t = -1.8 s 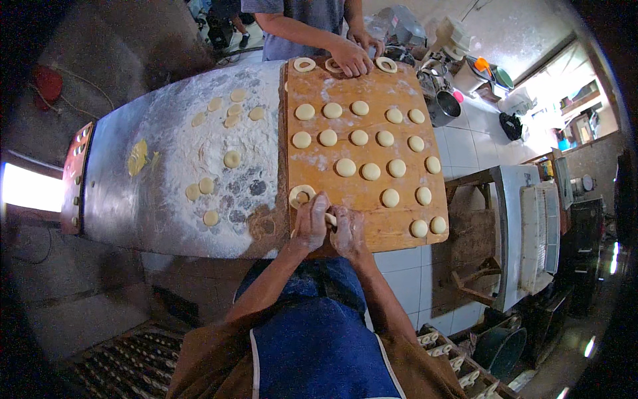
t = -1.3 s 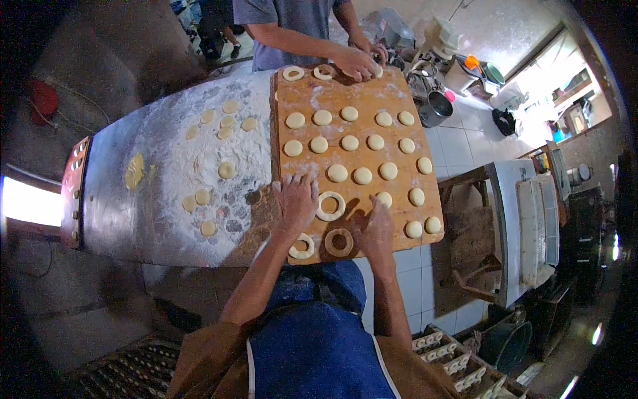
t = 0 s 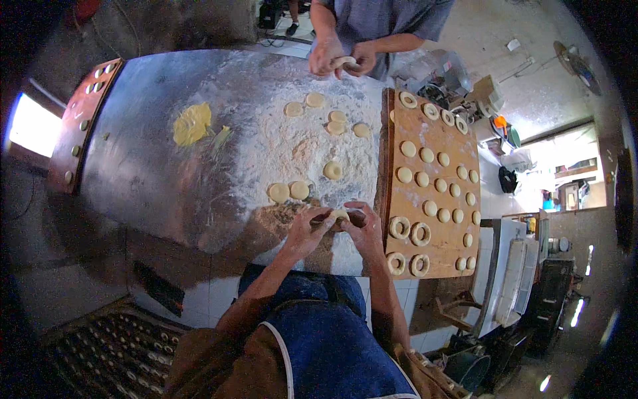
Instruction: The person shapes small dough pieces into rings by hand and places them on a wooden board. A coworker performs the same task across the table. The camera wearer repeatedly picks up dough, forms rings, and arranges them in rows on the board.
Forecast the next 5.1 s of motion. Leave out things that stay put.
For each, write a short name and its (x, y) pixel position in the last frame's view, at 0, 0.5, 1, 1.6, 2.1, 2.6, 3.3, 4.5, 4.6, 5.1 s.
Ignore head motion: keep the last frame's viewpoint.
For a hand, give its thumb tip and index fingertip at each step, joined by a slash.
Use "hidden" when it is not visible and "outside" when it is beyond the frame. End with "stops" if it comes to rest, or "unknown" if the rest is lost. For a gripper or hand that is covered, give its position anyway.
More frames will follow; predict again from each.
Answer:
pale dough piece: (338, 214) (330, 220) (349, 225) (390, 238) (413, 256) (433, 264) (439, 267) stops
pale dough piece: (430, 207) (430, 207) (430, 207) (430, 207) (430, 207) (430, 207) (430, 207) (277, 168) (269, 169) (277, 172)
pale dough piece: (461, 263) (461, 263) (461, 263) (461, 263) (461, 263) (461, 263) (461, 263) (417, 234) (346, 184) (323, 163)
left hand: (331, 219)/(327, 209) (325, 219)/(328, 209) (329, 219)/(328, 202) (385, 216)/(383, 225) (410, 231)/(409, 238) (430, 257)/(427, 253) (435, 252)/(432, 244) (286, 171)/(283, 164) (265, 168)/(259, 158) (287, 182)/(279, 173)
right hand: (342, 220)/(347, 211) (329, 228)/(340, 205) (383, 217)/(361, 231) (399, 233)/(387, 237) (427, 252)/(404, 249) (437, 264)/(425, 263) (432, 282)/(446, 273) (406, 236)/(406, 227) (347, 187)/(344, 172) (323, 170)/(332, 163)

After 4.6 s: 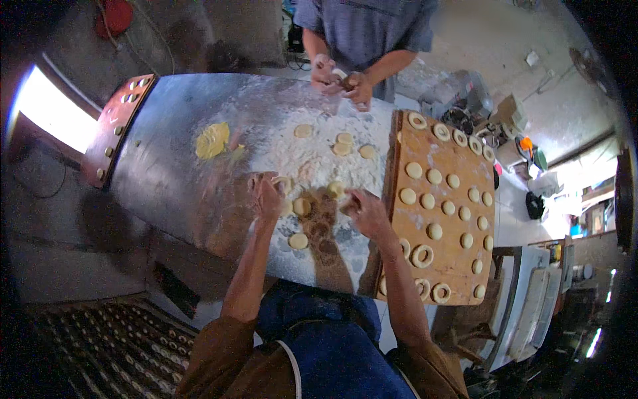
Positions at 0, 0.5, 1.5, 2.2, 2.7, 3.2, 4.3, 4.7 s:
pale dough piece: (348, 203) (330, 182) (339, 200) (316, 178) (331, 199) (363, 223) (414, 267) (427, 278)
left hand: (277, 184)/(273, 175) (296, 199)/(289, 189) (329, 203)/(326, 196) (302, 190)/(298, 183) (328, 198)/(330, 195) (350, 227)/(351, 205) (410, 242)/(408, 248) (423, 253)/(421, 257)
right hand: (349, 207)/(348, 192) (330, 189)/(338, 183) (346, 206)/(351, 197) (322, 180)/(327, 172) (332, 207)/(339, 197) (384, 211)/(374, 201) (430, 265)/(415, 271) (435, 274)/(424, 275)

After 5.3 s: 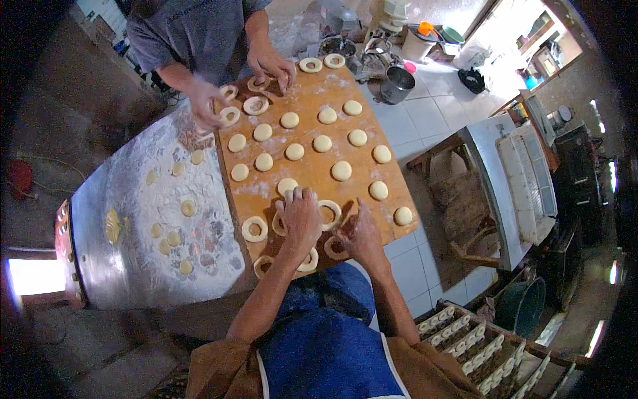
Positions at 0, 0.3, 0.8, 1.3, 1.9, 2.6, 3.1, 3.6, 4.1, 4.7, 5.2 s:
pale dough piece: (288, 187) (288, 187) (276, 205) (185, 243) stops
pale dough piece: (378, 191) (378, 189) (353, 200) (217, 221) (185, 242) (198, 245) (238, 246) (288, 246) (347, 255) (370, 234) (370, 234)
left hand: (319, 196)/(308, 197) (321, 205)/(313, 196) (280, 209)/(273, 194) (192, 239)/(183, 231) (180, 239)/(178, 233) (188, 232)/(196, 232) (212, 231)/(217, 232) (269, 224)/(279, 236) (336, 225)/(342, 240) (358, 223)/(353, 214) (337, 244)/(331, 231)
right hand: (338, 229)/(359, 200) (378, 197)/(387, 180) (348, 204)/(353, 195) (223, 215)/(220, 206) (192, 246)/(187, 230) (193, 228)/(206, 247) (219, 232)/(229, 242) (297, 233)/(285, 240) (358, 256)/(347, 259) (379, 249)/(398, 234) (393, 218)/(406, 220)

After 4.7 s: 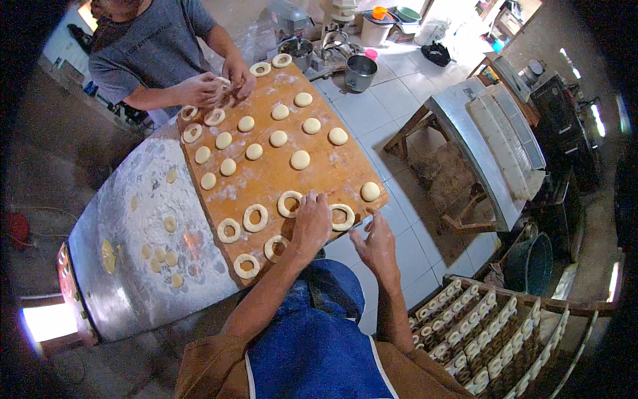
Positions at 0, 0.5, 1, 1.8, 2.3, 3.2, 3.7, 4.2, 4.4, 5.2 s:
pale dough piece: (370, 192) (368, 195) (211, 266) (194, 267) (187, 272) (216, 246) (265, 232) (337, 219) (373, 202) (375, 200)
left hand: (328, 207)/(323, 200) (305, 230)/(299, 218) (175, 286)/(173, 283) (190, 272)/(191, 266) (183, 271)/(181, 258) (193, 231)/(204, 237) (243, 213)/(257, 219) (326, 195)/(331, 211) (347, 179)/(357, 195) (310, 214)/(306, 208)
right hand: (353, 229)/(370, 211) (364, 196)/(378, 196) (213, 267)/(208, 250) (197, 271)/(197, 252) (188, 277)/(182, 261) (219, 231)/(219, 244) (270, 239)/(270, 232) (342, 206)/(328, 219) (366, 205)/(370, 200) (383, 197)/(400, 182)

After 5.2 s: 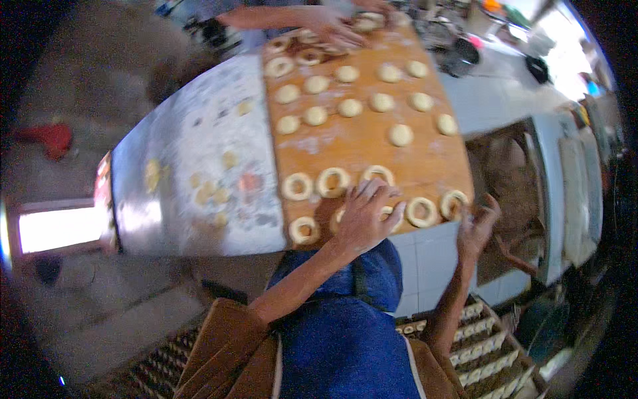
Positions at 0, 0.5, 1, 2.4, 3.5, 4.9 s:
pale dough piece: (220, 219) (223, 221) (233, 222) (263, 206) (378, 189) (411, 172)
left hand: (393, 201)/(389, 192) (222, 227)/(213, 217) (236, 225)/(233, 219) (246, 183)/(258, 194) (352, 164)/(364, 169) (396, 166)/(390, 152)
right hand: (464, 206)/(485, 197) (442, 186)/(464, 173) (257, 221)/(259, 200) (267, 186)/(267, 204) (391, 183)/(378, 195) (412, 144)/(418, 126)

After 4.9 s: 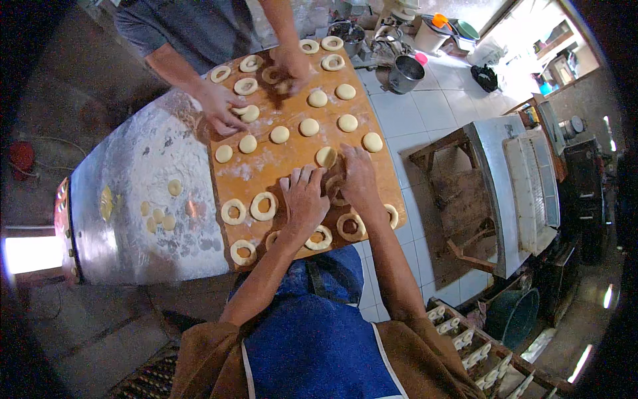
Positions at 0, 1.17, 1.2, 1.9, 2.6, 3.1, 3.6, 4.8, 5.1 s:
pale dough piece: (326, 157) (182, 215) (178, 218) (164, 239) (197, 227) (253, 214) (323, 197) (380, 183) (380, 183)
pale dough piece: (372, 143) (372, 143) (372, 143) (372, 143) (372, 143) (372, 143) (372, 143) (373, 142) (351, 149)
left hand: (327, 187)/(320, 174) (167, 246)/(165, 241) (167, 242)/(166, 236) (168, 243)/(159, 229) (182, 214)/(193, 223) (218, 195)/(233, 202) (302, 174)/(315, 176) (333, 179)/(325, 168) (199, 239)/(195, 236)
right hand: (341, 165)/(346, 147) (185, 216)/(188, 204) (183, 219)/(186, 208) (162, 223)/(164, 221) (197, 213)/(207, 227) (244, 199)/(250, 213) (339, 184)/(322, 196) (370, 149)/(369, 135) (344, 153)/(352, 145)

